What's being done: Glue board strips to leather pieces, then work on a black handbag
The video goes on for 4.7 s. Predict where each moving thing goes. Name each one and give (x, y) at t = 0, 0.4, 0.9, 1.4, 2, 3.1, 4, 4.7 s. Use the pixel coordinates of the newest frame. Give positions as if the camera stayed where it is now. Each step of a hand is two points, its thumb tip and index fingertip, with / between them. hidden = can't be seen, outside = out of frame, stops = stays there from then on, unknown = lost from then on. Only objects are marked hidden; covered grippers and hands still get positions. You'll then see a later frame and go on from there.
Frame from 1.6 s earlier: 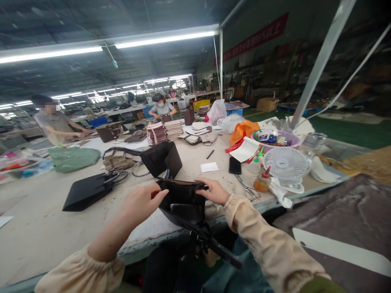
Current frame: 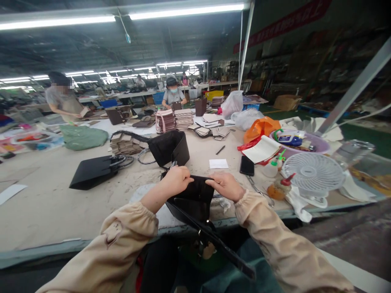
left hand: (193, 179)/(187, 183) (193, 179)/(186, 182) (184, 177)/(179, 180) (184, 176)/(179, 179) (179, 183)/(175, 183) (180, 177)/(176, 180) unknown
right hand: (206, 182)/(205, 182) (198, 179)/(201, 184) (200, 178)/(206, 185) (199, 180)/(204, 184) (190, 177)/(198, 182) (193, 181)/(201, 186) (191, 179)/(198, 183) (198, 180)/(204, 185)

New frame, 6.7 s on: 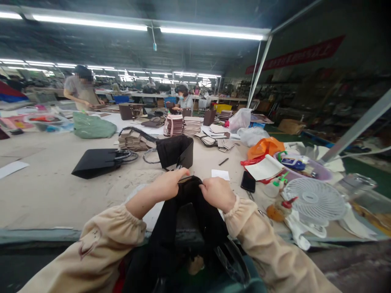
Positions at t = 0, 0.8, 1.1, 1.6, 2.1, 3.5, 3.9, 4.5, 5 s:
black handbag with plastic-wrapped handles: (191, 216) (200, 216) (199, 215) (198, 215) (200, 212) (189, 212) stops
left hand: (179, 183)/(189, 178) (196, 178)/(191, 179) (195, 177)/(191, 178) (195, 177)/(192, 179) (183, 191)/(188, 177) (187, 181)/(183, 184) stops
right hand: (201, 185)/(205, 189) (201, 184)/(206, 190) (200, 184)/(205, 190) (200, 180)/(203, 185) (200, 178)/(204, 183) (198, 178)/(200, 182) (198, 178)/(201, 182) (195, 178)/(198, 180) (194, 177)/(197, 180)

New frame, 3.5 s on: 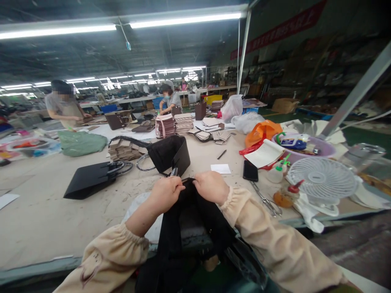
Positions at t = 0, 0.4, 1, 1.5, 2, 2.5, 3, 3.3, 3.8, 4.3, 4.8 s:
right hand: (195, 180)/(198, 184) (195, 180)/(198, 183) (191, 181)/(195, 182) (190, 180)/(194, 182) (188, 182)/(190, 182) (189, 181)/(190, 183) (189, 179)/(190, 181) (188, 180)/(189, 181) (189, 180)/(190, 181) (189, 183)/(190, 182) (186, 187)/(188, 180)

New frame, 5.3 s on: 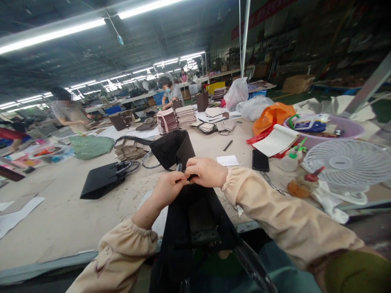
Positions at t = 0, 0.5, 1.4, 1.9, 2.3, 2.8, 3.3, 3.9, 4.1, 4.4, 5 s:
black handbag with plastic-wrapped handles: (196, 220) (198, 220) (196, 218) (197, 218) (198, 217) (198, 220) (197, 224) (203, 216) (197, 215) (193, 220) (188, 226)
left hand: (186, 182)/(187, 185) (190, 189)/(190, 175) (182, 187)/(176, 194) (182, 184)/(177, 194) (181, 181)/(176, 187) (185, 179)/(178, 185) (184, 177)/(177, 183) (164, 199)/(163, 205) (168, 193)/(164, 199) (173, 190)/(167, 183) (171, 193)/(165, 189)
right hand: (191, 181)/(188, 179) (191, 179)/(194, 180) (190, 177)/(192, 176) (190, 176)/(192, 175) (189, 177)/(191, 174) (192, 176)/(192, 176) (213, 231)/(211, 183) (224, 195)/(214, 180) (197, 215)/(191, 206) (188, 207)/(187, 197) (181, 202)/(179, 198)

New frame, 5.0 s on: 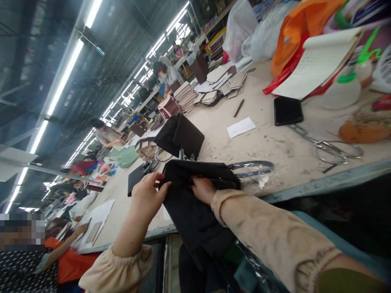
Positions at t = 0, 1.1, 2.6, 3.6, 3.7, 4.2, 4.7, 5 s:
black handbag with plastic-wrapped handles: (199, 208) (201, 206) (199, 211) (200, 206) (201, 205) (192, 206) (189, 226) (195, 218)
left hand: (168, 182)/(164, 180) (168, 181)/(165, 177) (167, 184)/(169, 184) (169, 183)/(172, 177) (169, 182)/(172, 178) (167, 178)/(172, 179) (168, 179)/(172, 182) (178, 176)/(184, 179)
right hand: (192, 186)/(189, 182) (192, 184)/(188, 184) (178, 182)/(166, 177) (172, 176)/(172, 179) (172, 176)/(172, 178) (182, 176)/(168, 165) (214, 212)/(196, 204) (205, 195)/(193, 175)

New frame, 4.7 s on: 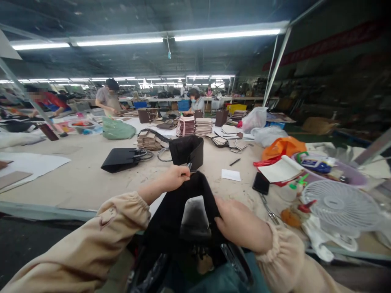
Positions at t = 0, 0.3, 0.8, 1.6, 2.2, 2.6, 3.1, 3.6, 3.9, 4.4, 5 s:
left hand: (187, 179)/(187, 182) (197, 181)/(198, 185) (199, 178)/(201, 183) (197, 182)/(199, 184) (197, 181)/(198, 183) (197, 179)/(196, 183) (196, 179)/(196, 182) (196, 181)/(198, 180) (197, 178)/(201, 178) (200, 180)/(201, 180) (199, 181)/(199, 182)
right hand: (217, 215)/(207, 205) (217, 202)/(213, 187) (206, 181)/(204, 179) (202, 183)/(200, 182) (203, 183)/(201, 182) (202, 181)/(200, 180) (200, 180)/(199, 182) (204, 177)/(202, 180) stops

